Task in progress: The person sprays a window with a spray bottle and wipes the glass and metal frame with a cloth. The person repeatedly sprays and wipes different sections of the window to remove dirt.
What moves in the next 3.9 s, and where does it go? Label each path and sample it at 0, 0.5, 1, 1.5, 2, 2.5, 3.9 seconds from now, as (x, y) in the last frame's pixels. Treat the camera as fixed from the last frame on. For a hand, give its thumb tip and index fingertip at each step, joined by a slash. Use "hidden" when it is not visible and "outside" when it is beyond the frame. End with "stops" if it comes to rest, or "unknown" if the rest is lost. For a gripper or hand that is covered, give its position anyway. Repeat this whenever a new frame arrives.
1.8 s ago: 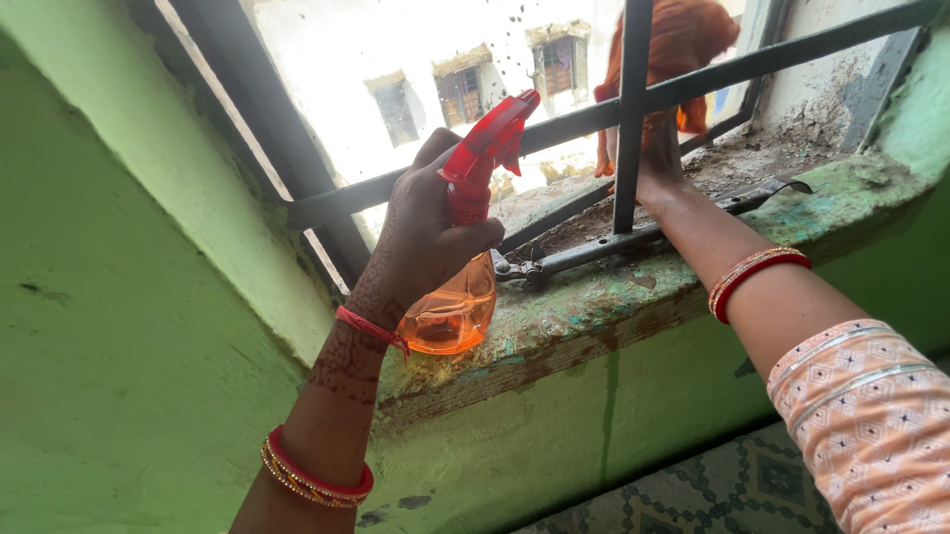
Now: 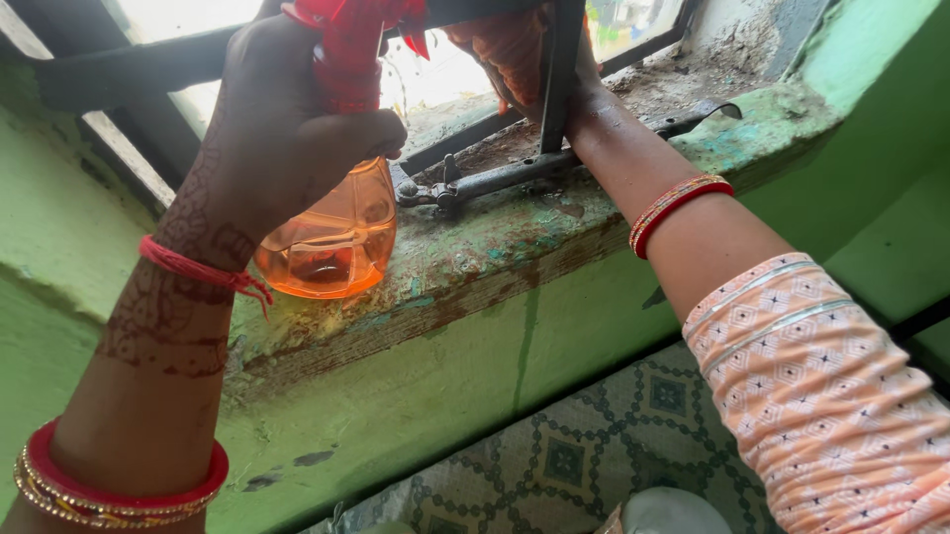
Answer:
orange cloth: (512, 52) (520, 54) (528, 56) outside outside outside outside
left hand: (387, 126)/(357, 67) (387, 133)/(363, 73) (376, 138)/(357, 87) (386, 135)/(359, 83) (380, 140)/(383, 59) (388, 144)/(369, 90) (395, 152)/(393, 62)

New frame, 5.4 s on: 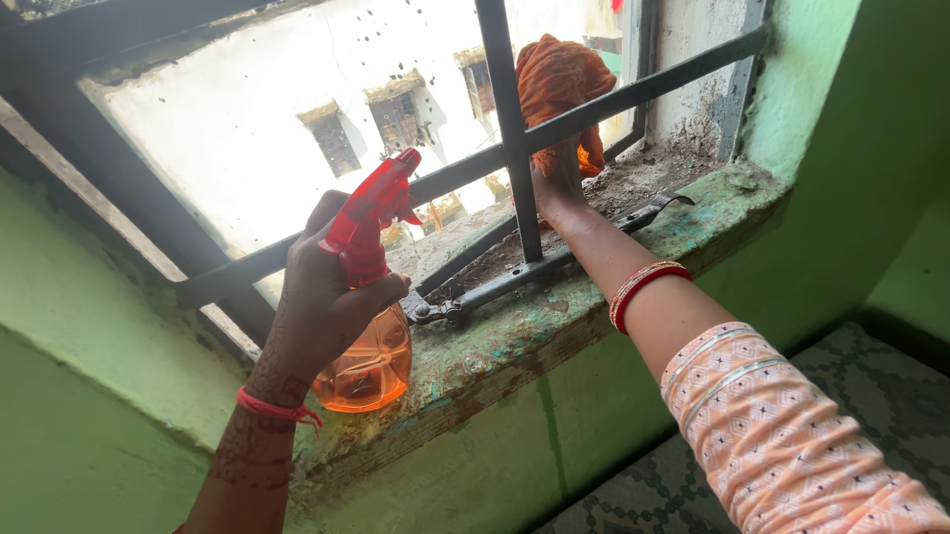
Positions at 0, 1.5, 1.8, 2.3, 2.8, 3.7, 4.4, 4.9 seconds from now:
orange cloth: (564, 96) (499, 118) (548, 105) (468, 121) (571, 38) (496, 77) (564, 73) (560, 100)
left hand: (405, 285)/(394, 193) (412, 296)/(401, 219) (412, 296)/(401, 213) (414, 289)/(404, 220) (408, 283)/(405, 191) (408, 295)/(400, 221) (404, 290)/(402, 203) (406, 286)/(403, 206)
right hand: (505, 138)/(514, 144) (480, 140)/(494, 128) (493, 135)/(509, 154) (487, 107)/(461, 121) (573, 28)/(548, 50) (467, 118)/(485, 111) (479, 120)/(488, 122) (513, 94)/(502, 115)

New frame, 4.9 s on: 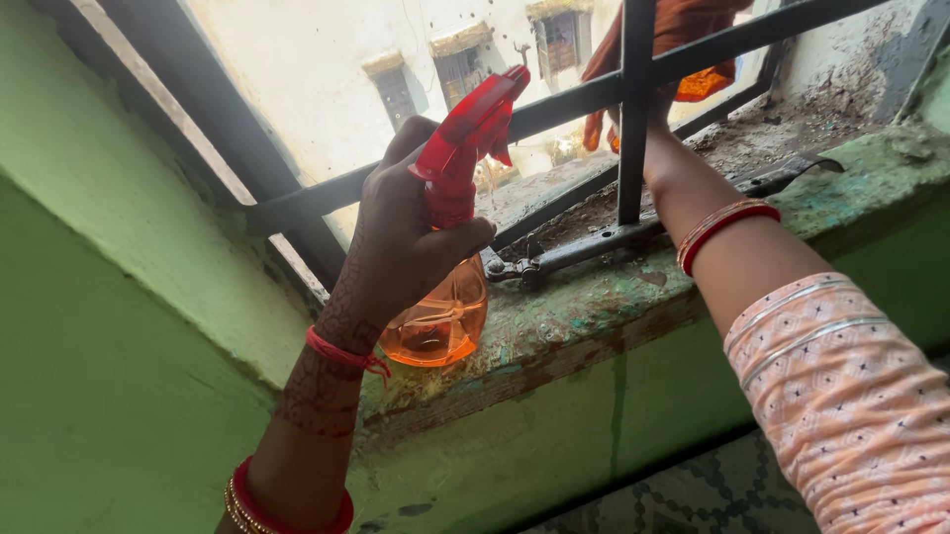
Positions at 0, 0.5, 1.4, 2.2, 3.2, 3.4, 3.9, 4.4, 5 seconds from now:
orange cloth: (680, 37) (570, 88) (619, 18) (645, 0) (732, 12) (732, 18) (587, 20) (599, 5) outside
right hand: (623, 25)/(604, 52) (560, 71)/(555, 97) (571, 67)/(576, 78) (576, 60)/(582, 80) outside/(742, 6) outside/(746, 8) (544, 80)/(554, 91) (555, 75)/(564, 73) (600, 30)/(602, 48)

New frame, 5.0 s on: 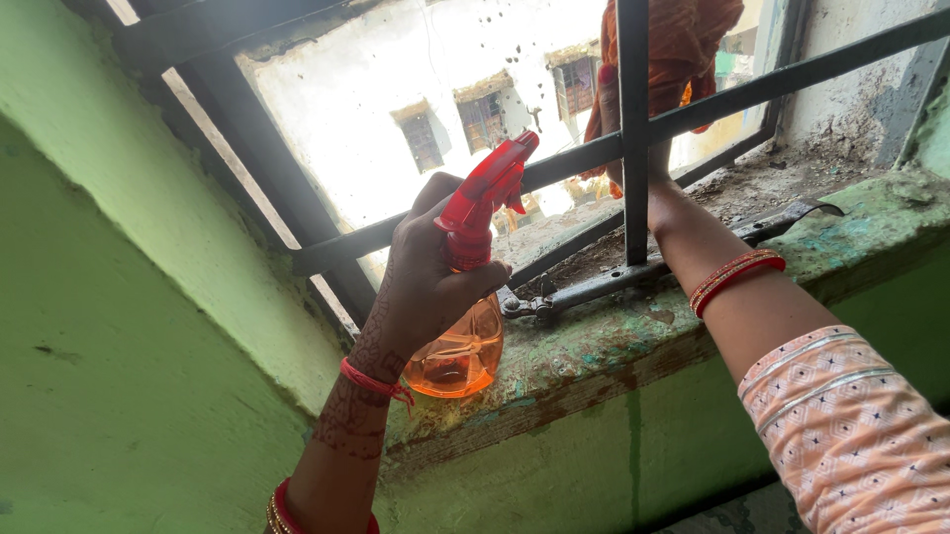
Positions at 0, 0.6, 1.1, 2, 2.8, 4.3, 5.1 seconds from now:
orange cloth: (668, 52) (728, 62) (582, 87) (707, 64) (645, 38) (665, 18) (713, 27)
right hand: (599, 91)/(603, 105) (656, 58)/(660, 62) (557, 139)/(568, 126) (665, 89)/(672, 42) (588, 78)/(635, 28) (606, 43)/outside (654, 24)/outside

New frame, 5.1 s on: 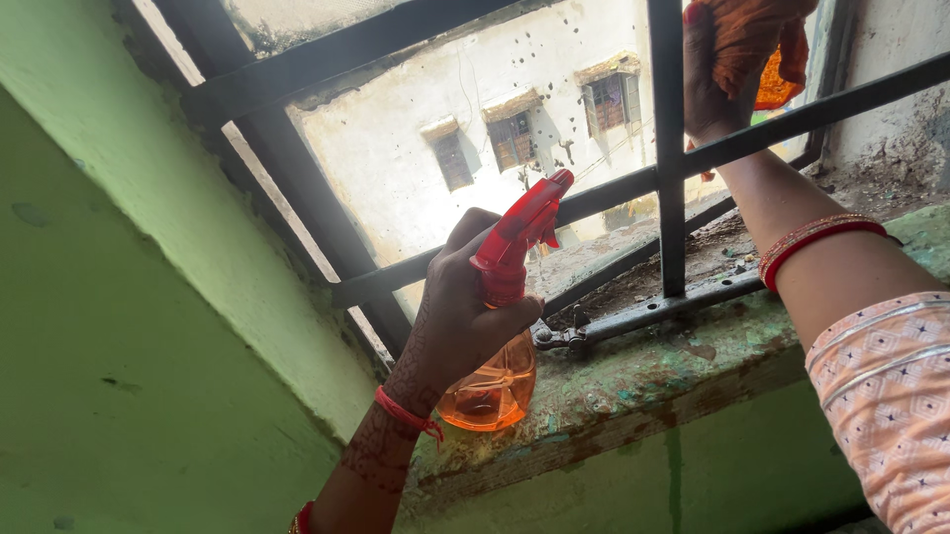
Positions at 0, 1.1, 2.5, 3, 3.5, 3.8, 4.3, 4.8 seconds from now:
orange cloth: (754, 44) (799, 88) (783, 8) (805, 25) (810, 39) (802, 96) (764, 161) (733, 194)
left hand: (532, 304)/(539, 226) (531, 305)/(540, 216) (528, 306)/(539, 222) (530, 307)/(541, 214) (528, 311)/(542, 218) (529, 314)/(539, 228) (534, 312)/(534, 235) (535, 312)/(525, 244)
right hand: (691, 44)/(740, 1) (773, 54)/(833, 79) (718, 7)/outside outside/(760, 5) (771, 16)/(824, 10) (772, 59)/(767, 88) (721, 121)/(708, 155) (682, 179)/(674, 199)

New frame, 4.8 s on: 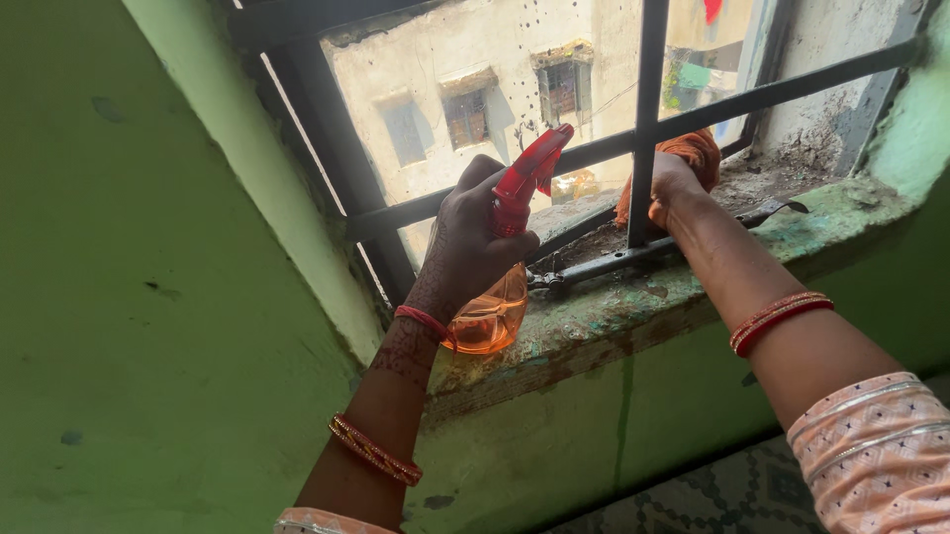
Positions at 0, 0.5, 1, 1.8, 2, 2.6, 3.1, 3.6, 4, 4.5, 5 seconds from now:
orange spray bottle with red nozzle: (500, 260) (494, 260) (495, 262) (413, 300) (430, 304) (453, 295) (456, 286) (453, 290) (455, 289) (458, 286) (447, 292)
orange cloth: (680, 166) (698, 169) (749, 181) (574, 155) (536, 144) (519, 96) (576, 55) (520, 113) (605, 101) (597, 143) (555, 226)
left hand: (531, 241)/(525, 183) (522, 244)/(525, 189) (520, 244)/(521, 177) (440, 273)/(385, 195) (470, 274)/(422, 236) (493, 291)/(456, 284) (493, 293)/(467, 275) (489, 282)/(467, 271) (491, 282)/(470, 274) (492, 282)/(470, 279) (477, 277)/(463, 253)
right hand: (640, 152)/(631, 169) (668, 175)/(664, 180) (720, 195)/(723, 172) (493, 201)/(516, 166) (478, 210)/(492, 175) (471, 156)/(483, 128) (495, 117)/(506, 97) (483, 172)/(492, 148) (551, 119)/(551, 157) (557, 149)/(598, 134) (525, 218)/(519, 201)

